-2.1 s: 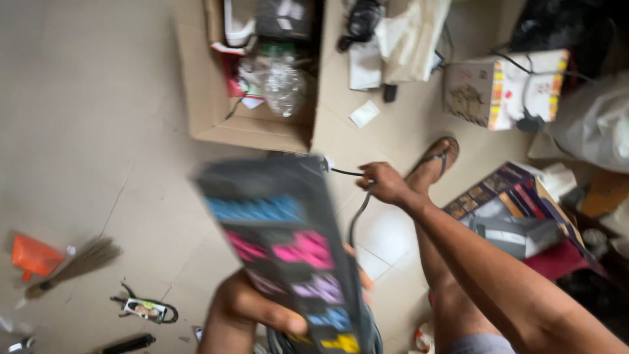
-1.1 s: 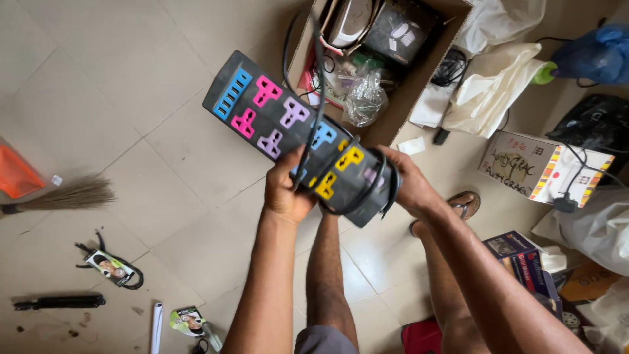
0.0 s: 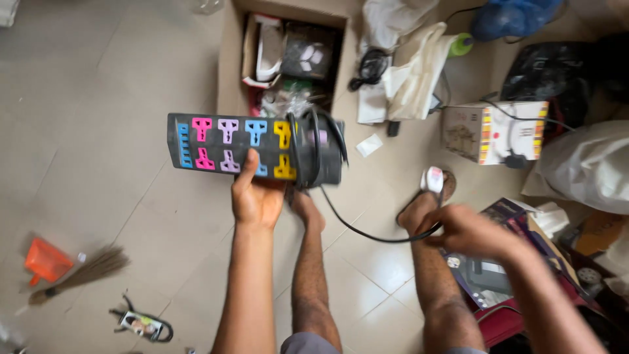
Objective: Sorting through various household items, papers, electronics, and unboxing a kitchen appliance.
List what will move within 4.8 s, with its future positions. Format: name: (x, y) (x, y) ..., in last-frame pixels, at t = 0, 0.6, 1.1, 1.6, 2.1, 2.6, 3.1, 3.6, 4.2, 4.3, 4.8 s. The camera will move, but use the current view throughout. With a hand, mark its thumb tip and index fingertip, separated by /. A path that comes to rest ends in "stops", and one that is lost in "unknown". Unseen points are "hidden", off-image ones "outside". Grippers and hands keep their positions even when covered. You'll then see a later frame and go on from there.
black power strip with colorful sockets: (255, 148) (376, 130) (427, 135) (420, 66) (479, 136) (445, 151) (388, 85) (383, 164) (270, 173) (258, 160) (239, 126)
left hand: (252, 153)/(256, 133) (406, 139)/(399, 113) (450, 123)/(446, 108) (433, 95)/(406, 67) (498, 134)/(487, 103) (453, 162)/(453, 130) (413, 92)/(388, 68) (365, 161)/(373, 145) (242, 175)/(264, 172) (236, 167)/(254, 170) (245, 139)/(237, 133)
right hand: (426, 241)/(419, 234) (394, 201)/(394, 188) (446, 172)/(440, 144) (478, 204)/(478, 180) (468, 219)/(451, 200) (510, 141)/(511, 131) (419, 187)/(423, 169) (440, 163)/(416, 149) (290, 180)/(289, 153) (274, 161)/(273, 140) (256, 125)/(253, 106)

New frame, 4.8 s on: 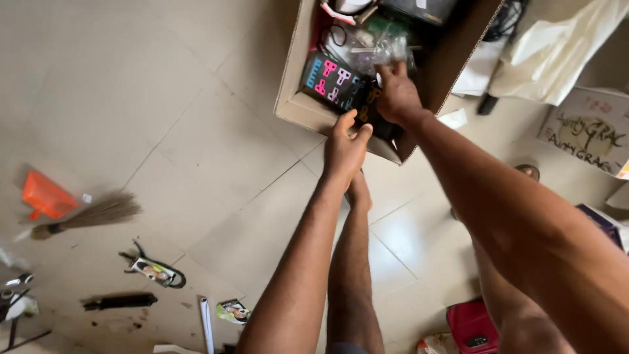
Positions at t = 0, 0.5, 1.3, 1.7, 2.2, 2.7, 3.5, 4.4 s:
black power strip with colorful sockets: (349, 93) (399, 90) stops
folded cream plastic bag: (550, 57) (550, 57) (593, 24) (501, 118) (507, 117) (523, 133) outside outside
black power adapter with thin cable: (593, 91) (593, 91) (593, 91) (593, 91) (575, 61) (621, 78) outside outside
left hand: (370, 126)/(354, 110) (440, 134)/(427, 117) (589, 75)/(544, 39) (500, 136)/(487, 117) (496, 152)/(488, 132) (508, 166)/(496, 149) outside outside
right hand: (373, 98)/(375, 69) (492, 150)/(490, 125) (567, 95)/(561, 66) (587, 142)/(584, 116) (554, 86)/outside (603, 105)/(625, 79) outside outside

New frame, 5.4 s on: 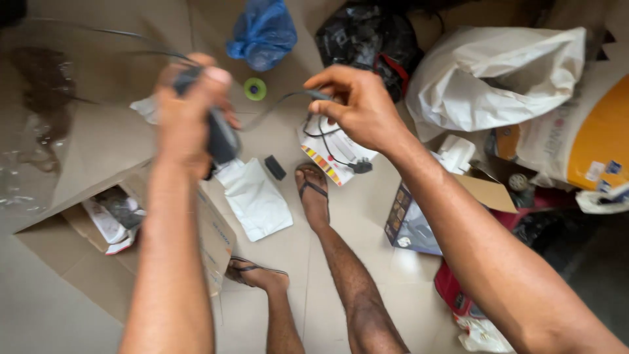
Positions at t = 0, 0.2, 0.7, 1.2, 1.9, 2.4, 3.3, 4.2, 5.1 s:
black power adapter with thin cable: (208, 116) (294, 147) (275, 203) (293, 147) (276, 145) (264, 143) stops
filled blue plastic bag: (261, 34) (261, 34) (273, 45) (265, 53) (266, 163) (193, 254) (135, 241) (150, 233) (168, 250)
left hand: (220, 76)/(206, 61) (313, 122)/(306, 105) (275, 188)/(273, 177) (307, 156)/(284, 145) (205, 185)/(243, 163) (168, 269)/(189, 250) (186, 227)/(185, 224) (201, 238)/(189, 223) (225, 238)/(218, 226)
right hand: (312, 117)/(303, 96) (305, 117)/(299, 103) (280, 82)/(267, 28) (280, 63)/(263, 38) (274, 159)/(266, 149) (178, 285)/(163, 257) (146, 246)/(124, 243) (150, 237)/(135, 240) (242, 202)/(238, 188)

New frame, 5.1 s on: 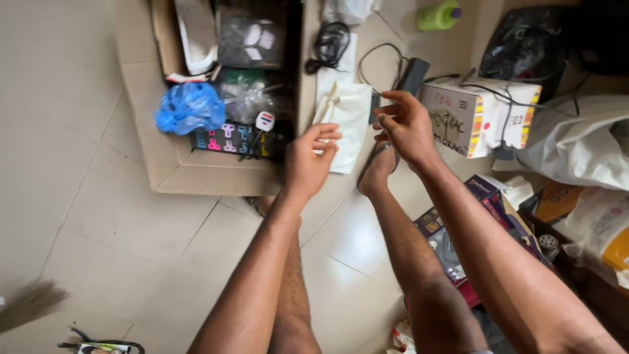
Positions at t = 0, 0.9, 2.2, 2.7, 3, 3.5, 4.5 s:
folded cream plastic bag: (342, 123) (363, 177) (352, 115) stops
black power adapter with thin cable: (412, 79) (412, 79) (424, 74) (524, 195) (505, 197) (513, 196) (189, 198)
black power cord with three-pin plug: (508, 113) (508, 113) (508, 113) (508, 113) (501, 111) (501, 122) (343, 189)
left hand: (333, 143)/(335, 122) (356, 175)/(352, 162) (379, 132)/(350, 100) (537, 189)/(516, 178) (521, 191)/(498, 179) (537, 183)/(507, 167) (164, 188)/(171, 169)
right hand: (382, 116)/(382, 95) (373, 167)/(368, 158) (403, 87)/(433, 67) (567, 189)/(561, 163) (527, 156)/(565, 123) (546, 144)/(559, 128) (310, 205)/(324, 208)

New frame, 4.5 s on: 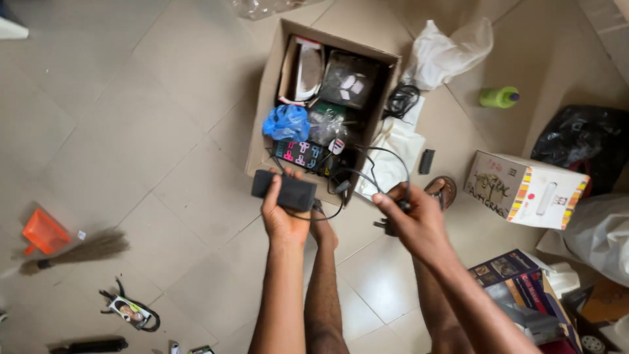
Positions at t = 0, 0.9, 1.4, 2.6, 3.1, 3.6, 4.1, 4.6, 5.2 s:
black power adapter with thin cable: (284, 190) (259, 158) (250, 146) (310, 158) (310, 158) hidden hidden hidden hidden
filled blue plastic bag: (287, 123) (287, 123) (287, 123) (287, 123) (287, 123) (287, 123) (306, 152) (296, 156) (295, 157)
black power cord with three-pin plug: (391, 206) (324, 137) (300, 162) hidden hidden hidden hidden hidden hidden
green bottle with purple cap: (498, 97) (498, 97) (498, 97) hidden (434, 122) (312, 123) (284, 127) (289, 136) (289, 128)
left hand: (271, 179)/(275, 170) (267, 127)/(253, 116) (281, 160)/(279, 155) (408, 115)/(411, 95) (401, 155)/(407, 144) (299, 180)/(292, 164) (304, 156)/(301, 141) (309, 179)/(306, 177) (290, 166)/(289, 153)
right hand: (378, 197)/(384, 205) (279, 157)/(281, 139) (367, 151)/(378, 139) (453, 122)/(462, 112) (433, 133)/(449, 108) (314, 136)/(316, 106) (284, 137)/(275, 116) (298, 148)/(293, 129) (290, 132)/(281, 119)

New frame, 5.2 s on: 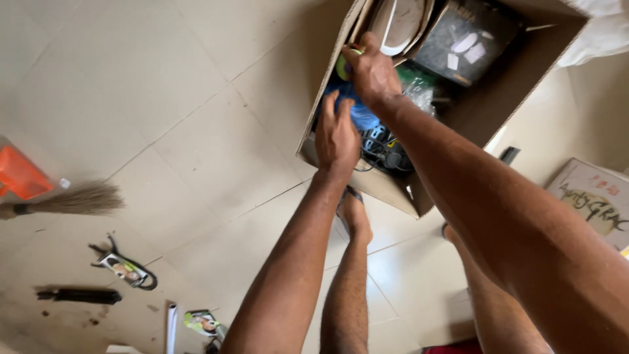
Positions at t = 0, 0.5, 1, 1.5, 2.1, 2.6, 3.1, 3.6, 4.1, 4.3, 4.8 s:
folded cream plastic bag: (412, 134) (412, 134) (412, 134) (412, 134) (412, 208) (352, 223) (403, 232) (437, 226) (535, 201) (541, 198) (623, 203)
filled blue plastic bag: (354, 106) (368, 116) stops
green bottle with purple cap: (348, 63) (370, 87) stops
small black ribbed plastic piece: (509, 155) (475, 138) (449, 124) (447, 160) (439, 147) (422, 120) stops
coiled black cable: (376, 103) (376, 103) (376, 103) (376, 103) (376, 103) (376, 103) (376, 103) (376, 103) (376, 103) (375, 107) (328, 160)
left hand: (345, 117)/(348, 99) (456, 178)/(464, 157) (414, 147)/(405, 117) (405, 148)/(381, 111) (426, 198)/(421, 188) (352, 221)/(344, 214) (397, 241)/(398, 230) (433, 220)/(427, 207) (433, 164)/(454, 126) (427, 142)/(426, 134) (398, 167)/(404, 175)
right hand: (350, 68)/(340, 47) (491, 158)/(502, 137) (439, 134)/(458, 122) (451, 163)/(446, 148) (470, 160)/(463, 136) (402, 163)/(411, 153) (457, 122)/(454, 116) (509, 203)/(450, 206) (531, 219)/(529, 218) (541, 221)/(539, 221) (616, 242)/outside

